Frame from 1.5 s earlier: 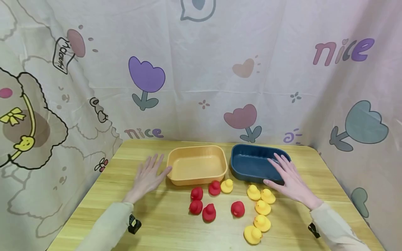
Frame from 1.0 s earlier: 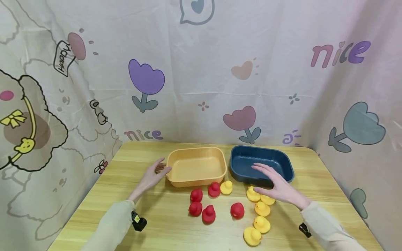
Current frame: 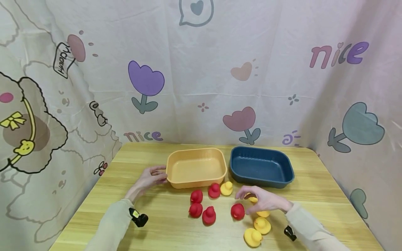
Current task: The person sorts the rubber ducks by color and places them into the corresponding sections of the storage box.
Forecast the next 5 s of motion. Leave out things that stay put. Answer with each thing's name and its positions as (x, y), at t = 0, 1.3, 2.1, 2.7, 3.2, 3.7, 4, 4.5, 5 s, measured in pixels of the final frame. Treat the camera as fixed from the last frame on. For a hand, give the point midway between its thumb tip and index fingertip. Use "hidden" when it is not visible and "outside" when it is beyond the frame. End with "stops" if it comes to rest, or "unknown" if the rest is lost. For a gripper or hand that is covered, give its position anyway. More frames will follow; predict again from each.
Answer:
red rubber duck: (237, 211) (237, 211) (231, 191) (218, 173) (207, 165) (196, 159) (189, 155) (185, 161) (183, 166)
right hand: (237, 208) (233, 216) (226, 196) (213, 175) (201, 165) (189, 159) (182, 156) (178, 162) (177, 167)

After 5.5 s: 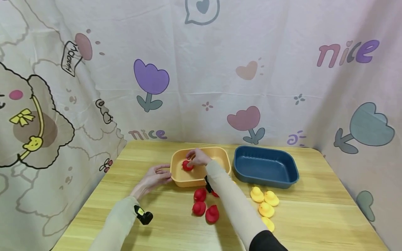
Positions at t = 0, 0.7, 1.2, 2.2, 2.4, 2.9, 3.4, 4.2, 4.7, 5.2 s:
red rubber duck: (215, 195) (215, 195) (215, 195) (217, 191) (217, 192) (218, 197) (218, 198) (219, 200) (216, 192) (213, 182)
right hand: (182, 163) (207, 173) (216, 187) (219, 193) (219, 193) (218, 196) (217, 198) (217, 200) (214, 194) (209, 183)

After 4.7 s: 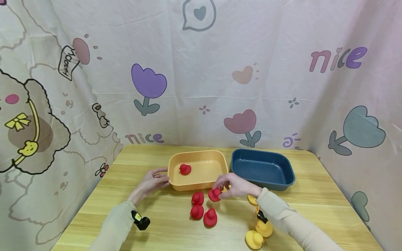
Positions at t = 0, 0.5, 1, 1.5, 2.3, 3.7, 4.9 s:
red rubber duck: (215, 195) (211, 184) (207, 176) (200, 172) (190, 171) (185, 179) (185, 179)
right hand: (212, 197) (207, 186) (203, 176) (196, 172) (186, 172) (182, 180) (196, 184)

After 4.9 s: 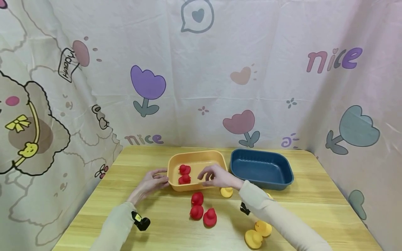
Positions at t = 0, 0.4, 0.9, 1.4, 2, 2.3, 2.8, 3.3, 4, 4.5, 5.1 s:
red rubber duck: (210, 218) (210, 218) (210, 218) (210, 218) (210, 218) (210, 218) (208, 215) (203, 206) (197, 186) (195, 173) (193, 162)
right hand: (195, 184) (203, 199) (205, 215) (205, 218) (207, 217) (207, 218) (205, 214) (200, 206) (196, 186) (193, 174) (191, 162)

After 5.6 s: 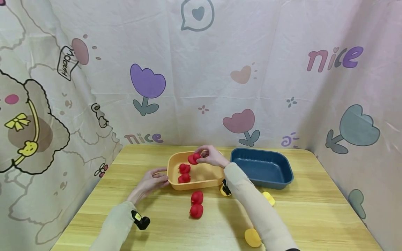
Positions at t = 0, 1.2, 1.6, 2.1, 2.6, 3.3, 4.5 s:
red rubber duck: (194, 158) (197, 164) stops
red rubber duck: (197, 198) (197, 198) (197, 198) (197, 198) (197, 198) (197, 198) (204, 203)
right hand: (191, 159) (194, 165) (194, 166) (194, 164) (192, 170) (194, 196) (197, 203)

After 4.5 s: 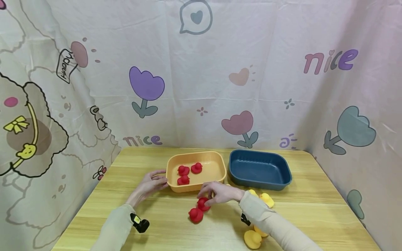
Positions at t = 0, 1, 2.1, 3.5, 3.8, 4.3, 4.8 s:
red rubber duck: (203, 204) (207, 205) (205, 194) (200, 172) (201, 173) (199, 177) (200, 178)
right hand: (197, 205) (200, 208) (199, 195) (195, 173) (195, 174) (194, 176) (194, 178)

